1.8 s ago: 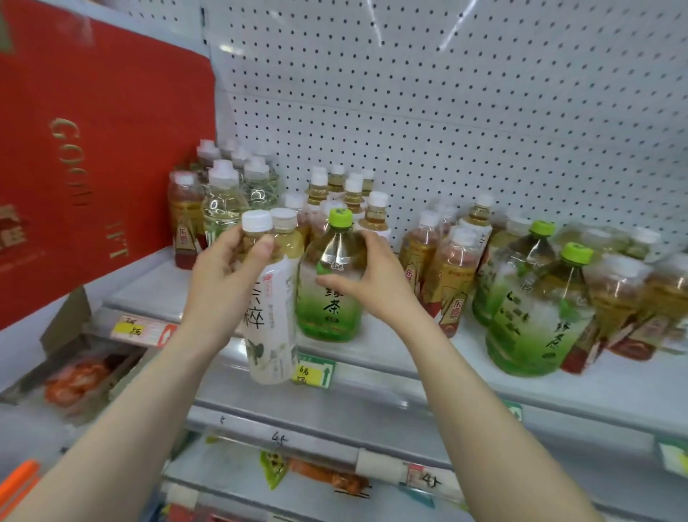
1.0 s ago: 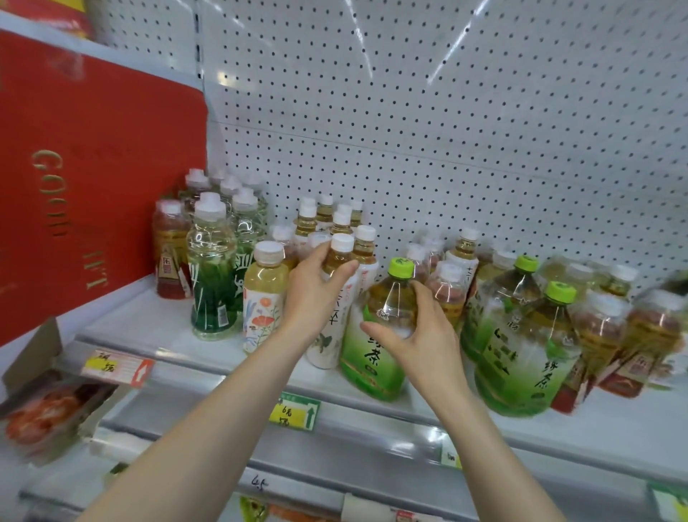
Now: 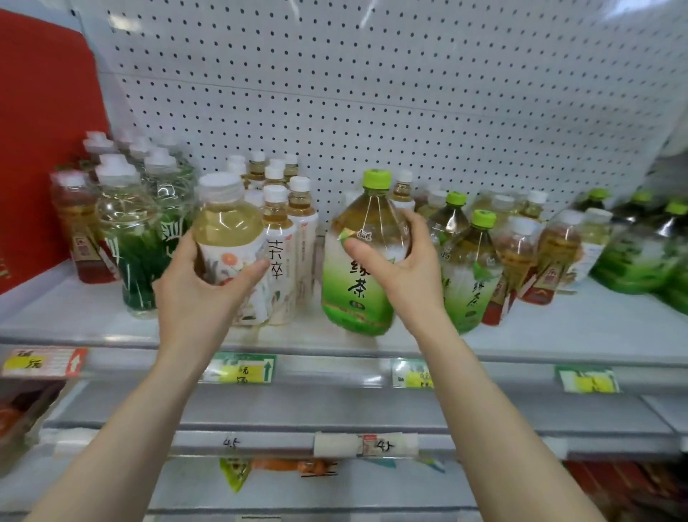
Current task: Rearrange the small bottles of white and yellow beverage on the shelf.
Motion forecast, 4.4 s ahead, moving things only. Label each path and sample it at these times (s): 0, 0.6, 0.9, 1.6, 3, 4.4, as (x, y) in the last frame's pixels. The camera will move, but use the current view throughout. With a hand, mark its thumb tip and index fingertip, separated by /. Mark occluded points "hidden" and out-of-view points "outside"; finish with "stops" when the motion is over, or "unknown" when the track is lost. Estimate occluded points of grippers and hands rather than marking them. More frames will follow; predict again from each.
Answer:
large green tea bottle: (363, 260) outside outside (652, 258) (651, 229) (651, 229)
small yellow tea bottle: (232, 250) outside outside outside (651, 268) (677, 257)
white-label tea bottle: hidden (521, 235) (521, 235) (521, 235) (521, 235) (524, 253)
left hand: (263, 264)/(229, 229) (636, 325)/(606, 285) (668, 308)/(644, 270) (631, 280)/(586, 243) (609, 296)/(575, 253) (544, 205)/(537, 189)
right hand: (348, 242)/(388, 205) outside outside (634, 251)/(651, 220) (572, 187)/(553, 184) (606, 234)/(584, 225)

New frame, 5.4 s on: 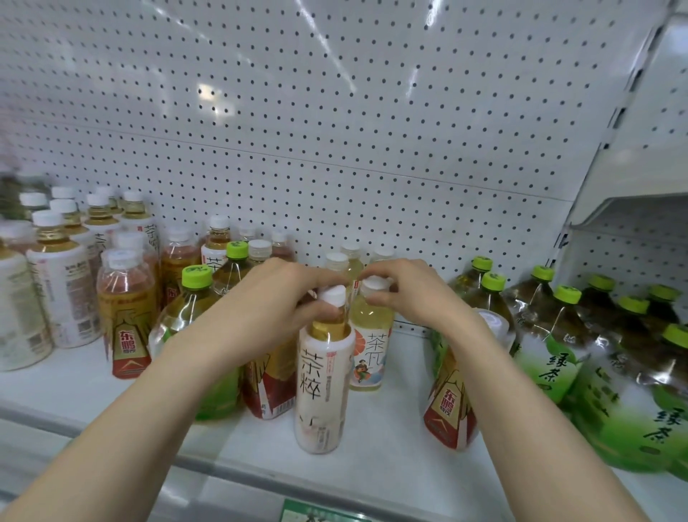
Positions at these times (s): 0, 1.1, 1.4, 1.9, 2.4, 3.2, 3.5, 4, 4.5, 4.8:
small yellow tea bottle: (369, 336) (366, 313) (367, 307) (367, 307) (367, 307) (367, 307) (367, 307) (367, 307) hidden hidden
white-label tea bottle: (324, 375) (313, 369) (322, 372) (363, 378) (330, 391) outside outside outside outside (18, 323)
small brown drink bottle: (457, 387) (457, 387) (469, 395) (466, 420) (453, 426) outside (5, 353) (81, 316) (78, 307) (78, 307)
left hand: (340, 310)/(359, 277) (331, 303)/(332, 262) (339, 305)/(334, 275) (392, 381)/(365, 336) (370, 414)/(333, 371) outside outside outside outside outside
right hand: (364, 297)/(357, 276) (376, 267)/(385, 239) (455, 320)/(481, 309) (442, 371)/(454, 341) (425, 380)/(436, 349) outside/(55, 312) (48, 321)/(102, 285) (121, 295)/(171, 263) outside outside/(5, 247)

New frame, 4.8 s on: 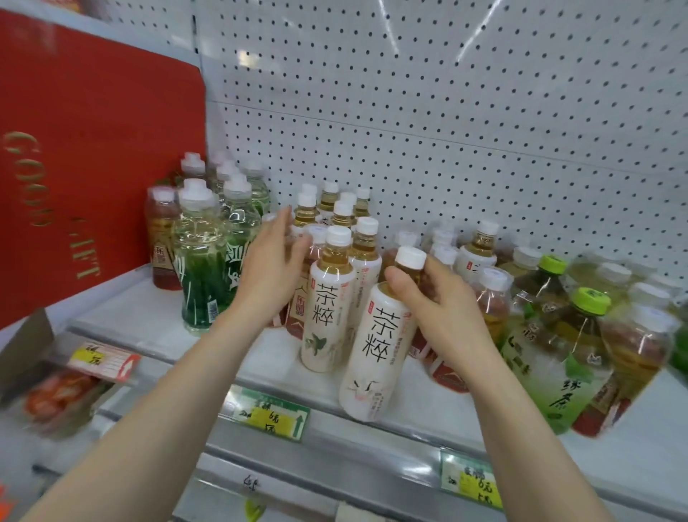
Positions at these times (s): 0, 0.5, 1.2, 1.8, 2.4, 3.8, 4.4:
white-label tea bottle: (328, 303) (328, 303) (298, 314) (291, 288) (300, 278) stops
white-label tea bottle: (382, 336) (376, 323) (337, 341) (329, 317) (337, 298) stops
small brown drink bottle: (278, 272) (281, 270) (205, 307) (184, 320) (165, 316) (418, 331) (415, 334)
small brown drink bottle: (304, 285) (304, 285) (304, 285) (304, 285) (263, 281) (459, 264) hidden
white-label tea bottle: (476, 256) (476, 256) (476, 256) (476, 256) (476, 256) (476, 256) (512, 205)
left hand: (309, 236)/(294, 205) (278, 226)/(257, 190) (181, 243)/(179, 207) (160, 255)/(161, 219) (133, 252)/(135, 211) (465, 282)/(463, 250) (496, 297)/(494, 280)
right hand: (391, 269)/(391, 263) (382, 271)/(382, 262) (274, 269)/(321, 217) (261, 226)/(302, 199) (223, 235)/(257, 219) (502, 238)/(516, 214) (534, 136)/(542, 132)

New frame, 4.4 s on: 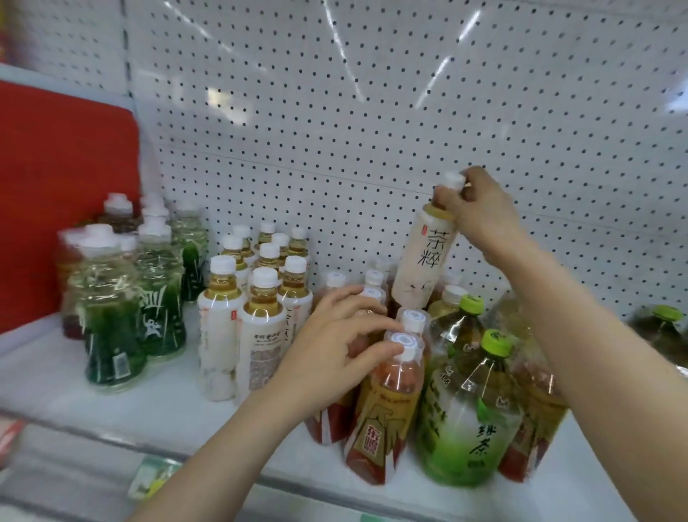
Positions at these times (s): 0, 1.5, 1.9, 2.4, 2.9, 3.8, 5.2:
white-label tea bottle: (427, 248) (189, 332) (178, 337) stops
small yellow tea bottle: (448, 303) (448, 303) (448, 303) (465, 290) (664, 307) (636, 397) (629, 397)
left hand: (399, 344)/(402, 325) (207, 311)/(200, 254) (376, 272)/(383, 245) (401, 293)/(404, 281) (504, 313)/(494, 288) (589, 338)/(570, 326) (601, 330)/(575, 328)
right hand: (438, 186)/(447, 182) (279, 286)/(294, 235) (462, 285)/(461, 269) (471, 270)/(474, 258) outside (607, 349)/(604, 326) (586, 353)/(586, 324)

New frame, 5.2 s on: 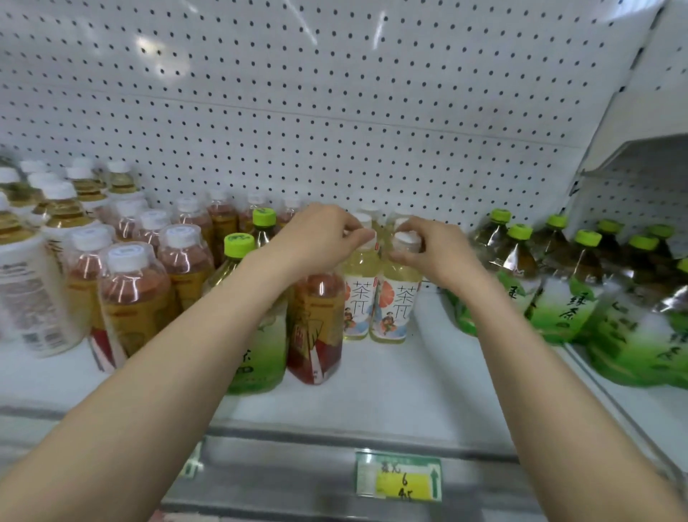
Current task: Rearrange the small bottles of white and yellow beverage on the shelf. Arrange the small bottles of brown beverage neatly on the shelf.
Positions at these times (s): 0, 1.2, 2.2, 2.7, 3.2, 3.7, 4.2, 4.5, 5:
small yellow tea bottle: (397, 291) (404, 295) (422, 300) (418, 297) (418, 296) (411, 295) stops
large green tea bottle: (263, 231) (263, 231) (263, 231) (263, 231) (263, 231) (263, 231) (269, 243) (285, 240) (361, 136)
large green tea bottle: (249, 334) (249, 334) (249, 334) (249, 334) (249, 334) (249, 334) (249, 334) (241, 325) (236, 336)
left hand: (373, 227)/(367, 233) (338, 253)/(338, 240) (353, 254)/(353, 247) (351, 255)/(355, 247) (348, 256)/(352, 248) (326, 259)/(326, 225) (189, 243)/(192, 224) (256, 258)/(248, 221) (268, 351)/(239, 260)
right hand: (385, 258)/(398, 231) (350, 215)/(360, 213) (422, 241)/(434, 222) (422, 221)/(409, 249) (448, 221)/(412, 236) (408, 243)/(436, 227) (245, 239)/(262, 233) (270, 218)/(285, 218) (419, 80)/(417, 92)

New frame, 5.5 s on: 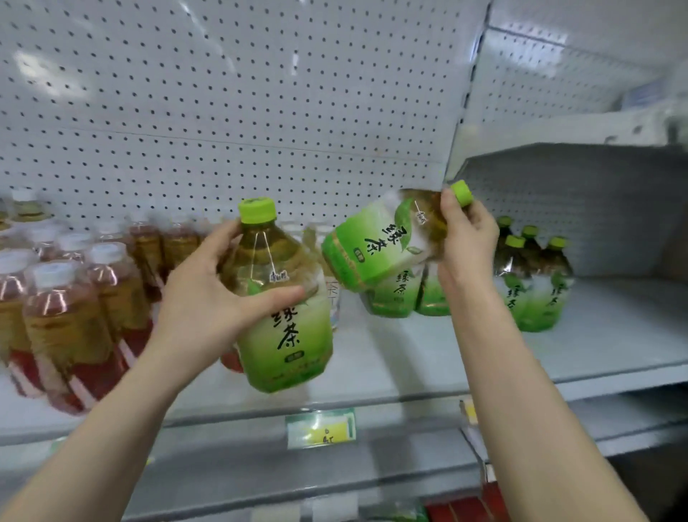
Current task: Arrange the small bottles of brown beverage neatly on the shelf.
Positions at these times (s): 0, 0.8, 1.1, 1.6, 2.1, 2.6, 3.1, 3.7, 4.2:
small brown drink bottle: (13, 313) (13, 313) (13, 313) (13, 313) (13, 313) (13, 313) (10, 331) (28, 332) (20, 329)
large green tea bottle: (389, 237) (468, 290) (466, 289) (466, 289) (462, 280) hidden hidden hidden hidden
large green tea bottle: (277, 303) (414, 290) (421, 291) (422, 289) (426, 291) hidden hidden hidden hidden
small brown drink bottle: (245, 316) (245, 316) (245, 316) (245, 316) (245, 316) (241, 315) (201, 294) (152, 248) (204, 280)
left hand: (309, 300)/(265, 221) (438, 288)/(405, 243) (442, 292)/(412, 245) (441, 296)/(407, 246) (397, 317)/(395, 277) (86, 365)/(104, 338) outside/(3, 244) (25, 274)/(34, 250) (32, 269)/(48, 246)
right hand: (442, 191)/(439, 193) (466, 250)/(463, 236) (457, 257)/(475, 232) (464, 255)/(469, 233) (448, 263)/(454, 240) (215, 279)/(244, 243) (178, 264)/(198, 229) (114, 223)/(133, 206) (185, 245)/(203, 224)

